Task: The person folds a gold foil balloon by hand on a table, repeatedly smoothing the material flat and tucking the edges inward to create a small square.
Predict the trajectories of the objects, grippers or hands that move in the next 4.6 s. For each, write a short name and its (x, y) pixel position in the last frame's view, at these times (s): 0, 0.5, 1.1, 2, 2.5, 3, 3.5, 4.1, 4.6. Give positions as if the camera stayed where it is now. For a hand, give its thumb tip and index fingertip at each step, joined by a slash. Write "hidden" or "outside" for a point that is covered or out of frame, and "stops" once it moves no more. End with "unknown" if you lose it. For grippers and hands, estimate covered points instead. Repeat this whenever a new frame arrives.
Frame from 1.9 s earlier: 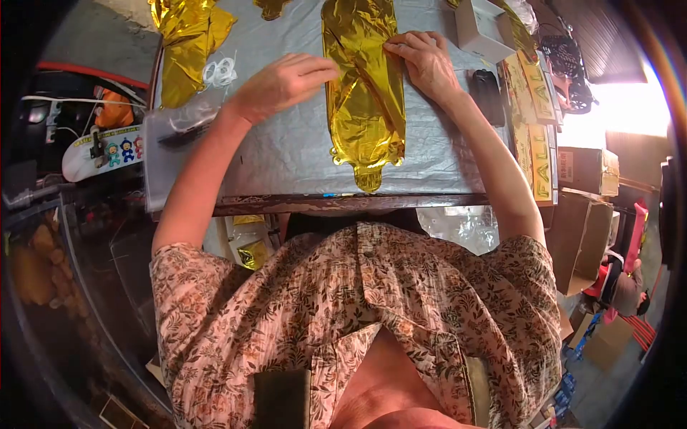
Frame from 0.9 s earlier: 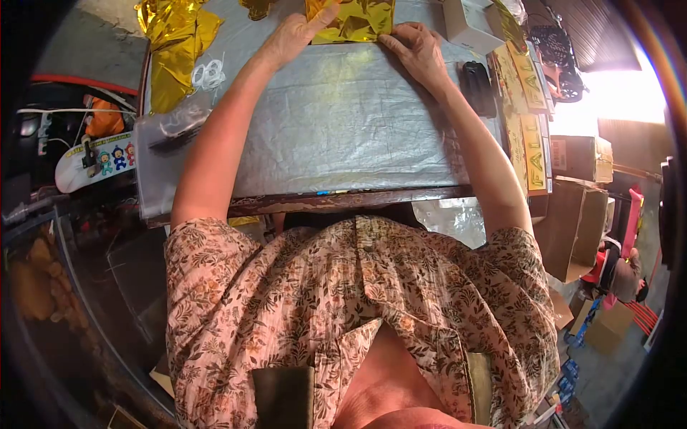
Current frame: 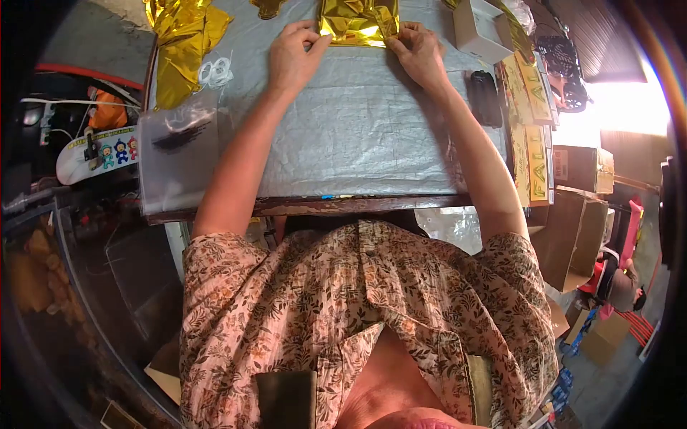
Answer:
gold foil balloon: (360, 21) (357, 17) (356, 18) (365, 20) (357, 18) (363, 10) (366, 11) (362, 6) outside
left hand: (331, 38)/(320, 40) (329, 40)/(317, 42) (327, 41)/(312, 47) (362, 28)/(370, 6) (326, 29)/(325, 5) (354, 24)/outside (372, 33)/(362, 4) (370, 33)/(361, 0) (330, 3)/outside
right hand: (389, 41)/(392, 34) (391, 41)/(400, 40) (390, 43)/(399, 42) (368, 46)/(388, 17) unknown

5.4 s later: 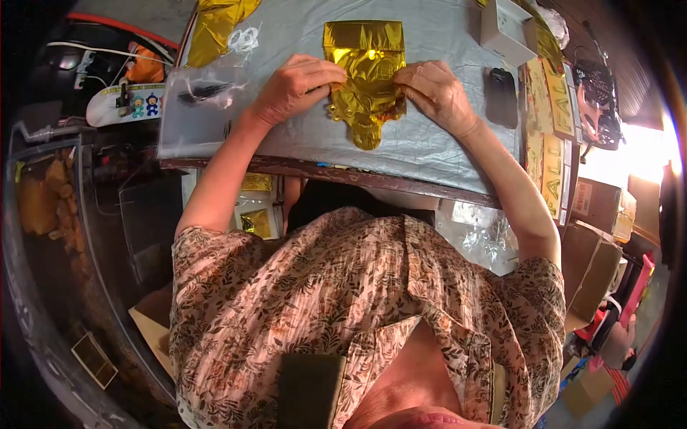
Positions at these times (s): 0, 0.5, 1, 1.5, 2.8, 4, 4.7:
gold foil balloon: (365, 77) (366, 74) (361, 63) (358, 49) (368, 51) (364, 48) (362, 49)
left hand: (330, 86)/(342, 78) (327, 84)/(338, 79) (324, 76)/(328, 61) (333, 77)/(328, 69) (337, 69)/(324, 71) (323, 61)/(318, 62) (337, 74)/(326, 73)
right hand: (407, 91)/(401, 81) (411, 83)/(404, 70) (405, 82)/(403, 75) (400, 76)/(408, 71) (401, 69)/(410, 74) stops

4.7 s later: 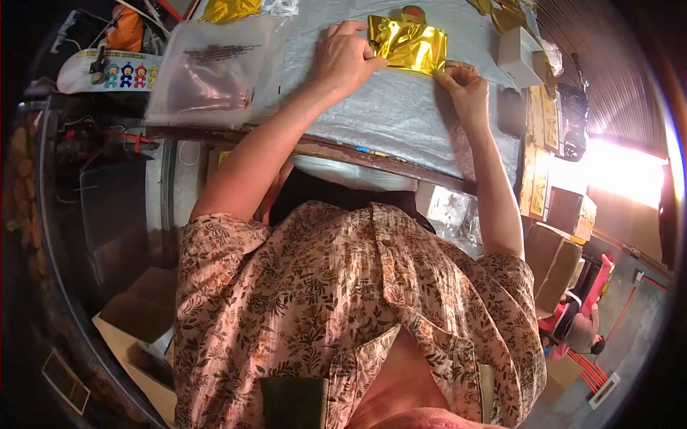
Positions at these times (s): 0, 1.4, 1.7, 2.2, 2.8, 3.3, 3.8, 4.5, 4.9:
gold foil balloon: (407, 45) (419, 48) (419, 49) (419, 50) (422, 48) (419, 47) (421, 44) (458, 58) (451, 68)
left hand: (380, 63)/(368, 59) (410, 66)/(422, 41) (411, 65)/(422, 42) (410, 65)/(420, 42) (410, 66)/(424, 43) (409, 65)/(424, 41) (407, 60)/(406, 57) (433, 40)/(442, 51) (430, 67)/(440, 63)
right hand: (439, 74)/(442, 76) (417, 92)/(435, 57) (419, 91)/(437, 57) (422, 80)/(441, 47) (422, 88)/(442, 53) (420, 86)/(429, 51) (428, 76)/(429, 52) (494, 82)/(476, 79) (495, 92)/(471, 82)

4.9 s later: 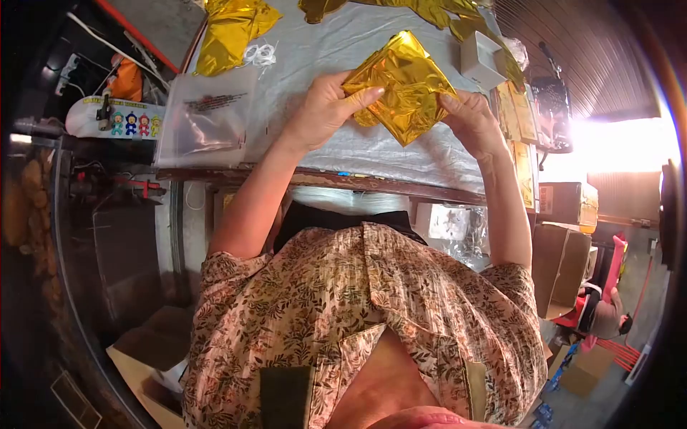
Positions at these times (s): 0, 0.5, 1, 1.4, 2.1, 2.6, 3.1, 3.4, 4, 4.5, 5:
gold foil balloon: (401, 86) (400, 86) (364, 83) (370, 84) (382, 94) (376, 116) (374, 109) (376, 110) (380, 110) (385, 90) (380, 82)
left hand: (379, 90)/(390, 84) (372, 96)/(382, 86) (320, 43)/(337, 58) (360, 87)/(345, 64) (371, 127)/(362, 98) (477, 295)/(511, 263) (339, 75)/(357, 62) (338, 70)/(363, 61) (353, 76)/(374, 68) (363, 50)/(356, 55) (344, 44)/(340, 39)
right hand: (445, 98)/(426, 94) (442, 99)/(423, 90) (399, 106)/(384, 92) (392, 119)/(389, 85) (402, 114)/(413, 76) (410, 121)/(395, 105) (419, 124)/(401, 95) (432, 112)/(414, 82) (413, 87)/(401, 71) (411, 78)/(406, 67) (402, 42)/(399, 48)

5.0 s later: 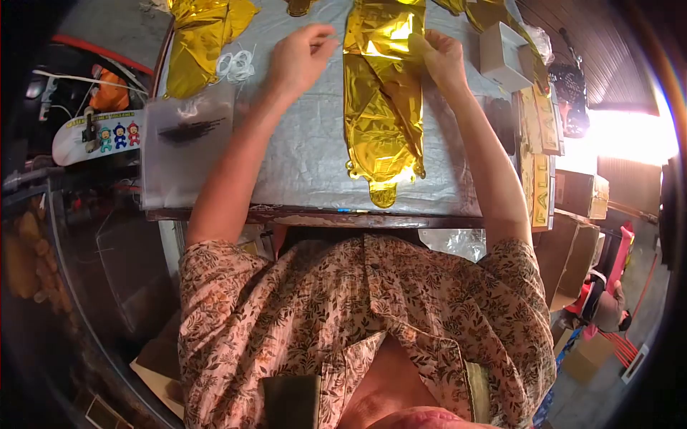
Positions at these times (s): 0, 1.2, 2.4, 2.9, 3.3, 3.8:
left hand: (336, 43)/(331, 35) (348, 75)/(348, 54) (371, 77)/(364, 51) (373, 76)/(366, 47) (370, 38)/(361, 28) (385, 24)/(350, 4)
right hand: (410, 37)/(407, 42) (366, 56)/(377, 42) (407, 51)/(409, 27) (393, 53)/(395, 29) (395, 46)/(391, 24) (402, 40)/(405, 18)

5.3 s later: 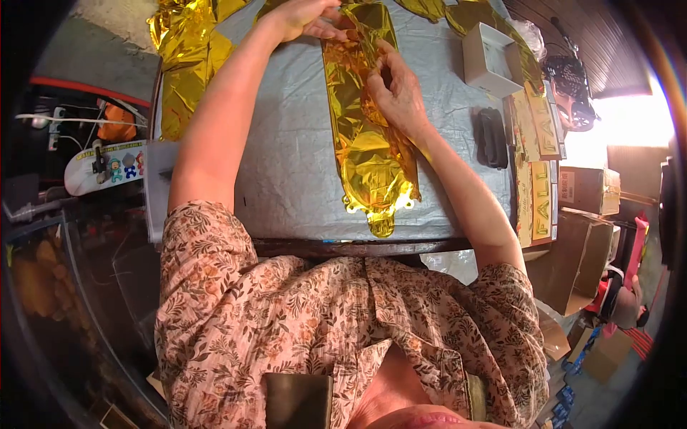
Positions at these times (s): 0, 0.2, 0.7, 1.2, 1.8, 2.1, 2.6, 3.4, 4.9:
left hand: (344, 6)/outside (337, 20)/(363, 1) (347, 9)/(358, 19) (355, 42)/(378, 2) (356, 34)/(392, 9) (363, 35)/(383, 34) (358, 24)/(371, 21) (360, 47)/(381, 46) (345, 37)/(354, 29)
right hand: (374, 76)/(380, 45) (375, 74)/(379, 44) (374, 67)/(377, 54) (361, 74)/(385, 40) (374, 75)/(382, 72) (375, 74)/(383, 72) (377, 71)/(384, 44) (375, 72)/(385, 46) (363, 74)/(368, 58)

